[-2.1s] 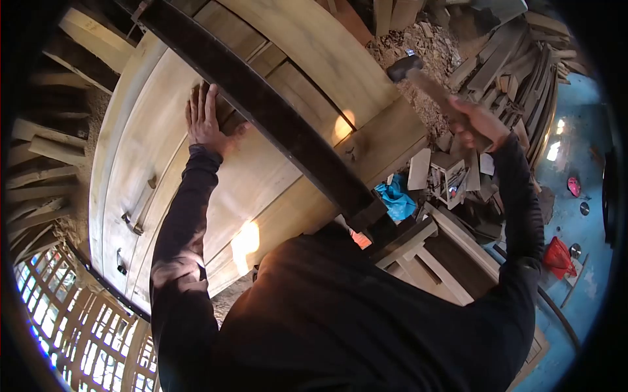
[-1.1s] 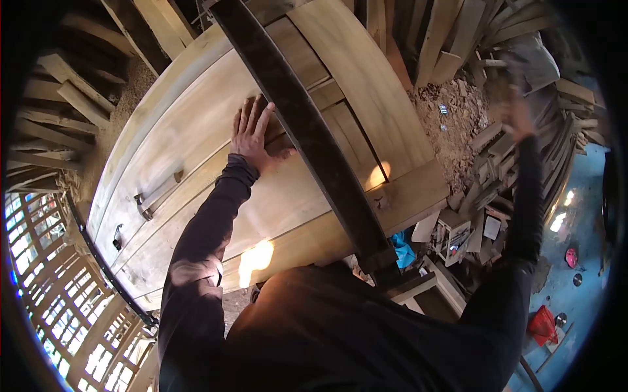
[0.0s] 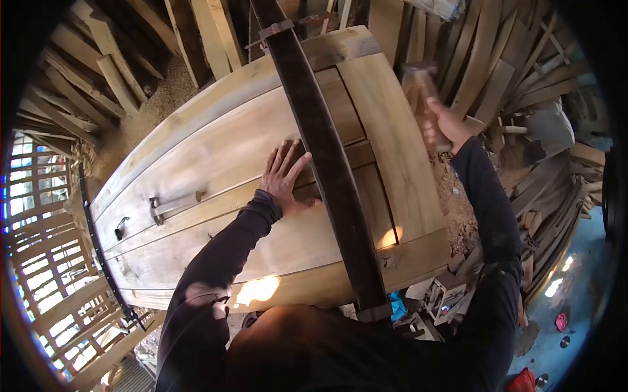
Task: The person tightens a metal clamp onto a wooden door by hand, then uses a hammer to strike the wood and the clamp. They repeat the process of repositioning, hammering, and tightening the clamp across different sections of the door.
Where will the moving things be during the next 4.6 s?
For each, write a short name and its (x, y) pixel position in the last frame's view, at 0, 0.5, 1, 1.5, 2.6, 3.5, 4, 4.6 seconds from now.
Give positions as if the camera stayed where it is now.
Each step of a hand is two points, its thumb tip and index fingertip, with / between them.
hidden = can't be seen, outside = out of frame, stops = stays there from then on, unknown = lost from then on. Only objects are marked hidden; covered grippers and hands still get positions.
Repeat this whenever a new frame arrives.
short sledgehammer with wooden handle: (429, 96) (452, 111) (464, 239) (479, 237) (256, 195) stops
metal clamp screw handle rod: hidden hidden hidden hidden hidden hidden (378, 369) (394, 349)
left hand: (316, 198)/(311, 151) (315, 201)/(310, 153) (320, 198)/(316, 154) (321, 200)/(316, 156) (205, 314)/(190, 316) (202, 298)/(185, 289) (252, 346)/(244, 330) (341, 356)/(346, 343)
right hand: (442, 100)/(434, 112) (464, 113)/(456, 128) (500, 242)/(493, 247) (486, 251)/(475, 257) (249, 234)/(263, 220) (225, 365)/(231, 358) (320, 375)/(325, 372) (393, 350)/(411, 348)

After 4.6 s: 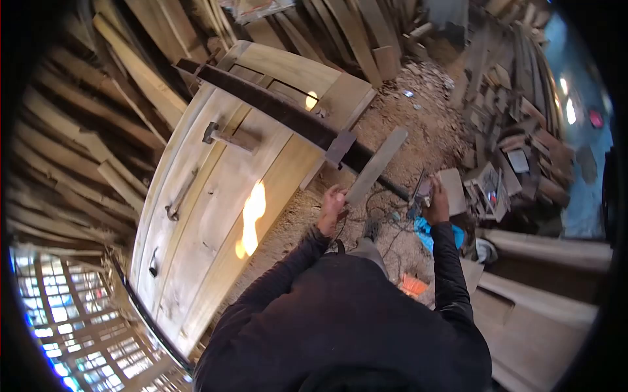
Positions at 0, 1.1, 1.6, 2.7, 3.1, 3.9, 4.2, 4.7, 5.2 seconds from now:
metal clamp screw handle rod: (417, 190) (395, 220) (400, 228) (401, 221) (411, 225) (418, 209) (417, 205) (415, 201) (413, 197)
left hand: (337, 194)/(341, 190) (366, 178)/(358, 175) (372, 181)/(357, 165) (391, 163)/(384, 136) (392, 165)/(384, 138) (392, 161)/(387, 131) (389, 164)/(385, 134) (391, 161)/(388, 128) (395, 214)/(390, 213)
right hand: (424, 200)/(432, 178) (401, 220)/(389, 227) (398, 232)/(388, 238) (390, 227)/(396, 222) (397, 228)/(406, 234) (412, 209)/(409, 219) (434, 145)/(428, 157) (425, 138)/(430, 132) (428, 193)/(425, 178)

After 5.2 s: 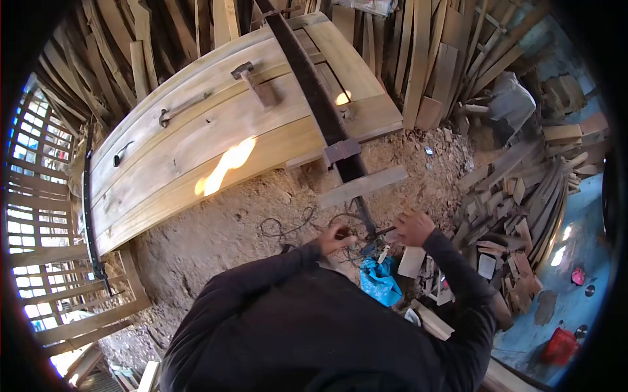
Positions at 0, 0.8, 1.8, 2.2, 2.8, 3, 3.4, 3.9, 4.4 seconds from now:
metal clamp screw handle rod: (379, 233) (385, 231) (379, 233) (374, 233) (374, 238) (373, 237) (357, 239) (359, 240) (353, 244)
left hand: (354, 237)/(350, 234) (371, 209)/(375, 219) (374, 218)/(368, 232) (381, 224)/(367, 232) (386, 246)/(389, 238) (386, 245)/(382, 239) (372, 243)/(371, 237) (357, 250)/(358, 233) (331, 248)/(325, 260)
right hand: (393, 238)/(399, 223) (399, 229)/(408, 222) (385, 232)/(387, 228) (372, 233)/(375, 232) (370, 230)/(373, 227) (371, 229)/(372, 226) (358, 249)/(340, 252) (353, 250)/(337, 250) (367, 252)/(371, 253)

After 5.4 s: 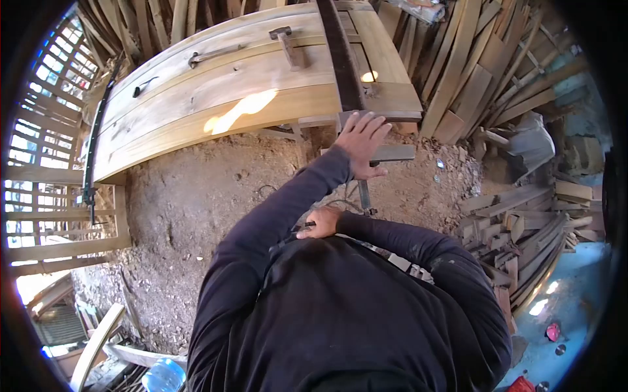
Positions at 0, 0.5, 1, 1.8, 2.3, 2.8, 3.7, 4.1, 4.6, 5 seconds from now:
metal clamp screw handle rod: (310, 225) (353, 215) (397, 213) (384, 215) (368, 217) (369, 211) (371, 212) (366, 213) (369, 218) (356, 220)
left hand: (389, 160)/(389, 121) (373, 163)/(384, 144) (391, 168)/(394, 145) (372, 205)/(379, 205) (378, 208)/(377, 214) (378, 205)/(370, 215) (382, 217)/(363, 210) (378, 213)/(359, 208) (375, 229)/(383, 215) (380, 227)/(379, 219)
right hand: (301, 237)/(317, 230) (300, 228)/(305, 222) (385, 216)/(393, 224) (395, 216)/(396, 214) (376, 218)/(380, 211) (372, 211)/(386, 212) (383, 214)/(385, 208) (366, 213)/(369, 211) (361, 212)/(367, 208) (346, 211)/(347, 209)

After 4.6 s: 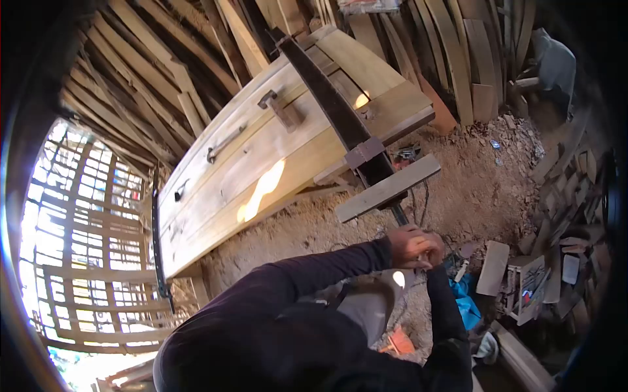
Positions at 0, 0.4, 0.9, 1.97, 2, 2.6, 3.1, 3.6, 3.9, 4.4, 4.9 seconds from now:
metal clamp screw handle rod: (423, 254) (415, 259) (403, 265) (420, 249) (421, 248) (433, 236) (431, 238) (432, 240) (427, 243) (416, 249) (418, 255)
left hand: (428, 268)/(433, 249) (438, 260)/(434, 251) (444, 268)/(447, 257) (399, 249)/(399, 261) (399, 249)/(400, 260) (417, 224)/(423, 234) (411, 217)/(419, 227) (418, 218)/(421, 230) (411, 229)/(415, 245) (413, 230)/(410, 241) (438, 258)/(438, 238)
right hand: (417, 248)/(422, 241) (406, 250)/(407, 247) (390, 263)/(372, 268) (444, 246)/(444, 238) (445, 245)/(445, 237) (451, 233)/(448, 229) (447, 234)/(450, 232) (443, 237)/(455, 232) (443, 239)/(444, 237) (418, 258)/(417, 252) (409, 247)/(411, 247)

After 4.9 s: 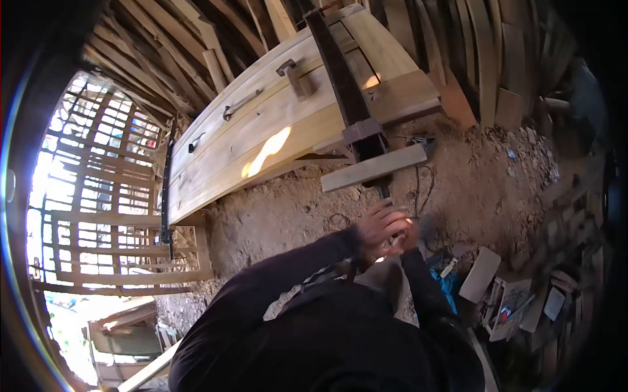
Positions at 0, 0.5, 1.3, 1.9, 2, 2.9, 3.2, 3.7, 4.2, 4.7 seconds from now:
metal clamp screw handle rod: (394, 238) (397, 239) (381, 239) (378, 237) (372, 237) (408, 228) (407, 228) (408, 224) (391, 231) (386, 241)
left hand: (406, 245)/(408, 225) (408, 251)/(410, 243) (415, 247)/(413, 239) (337, 237)/(338, 248) (338, 242)/(340, 253) (385, 194)/(395, 206) (395, 200)/(389, 214) (401, 206)/(402, 212) (399, 208)/(399, 216) (382, 260)/(394, 246)
right hand: (393, 229)/(394, 230) (393, 232)/(395, 231) (374, 246)/(348, 247) (365, 238)/(353, 230) (362, 237)/(351, 233) (416, 236)/(426, 230) (424, 229)/(431, 223) (414, 234)/(407, 232) (382, 244)/(383, 235) (382, 234)/(386, 238)

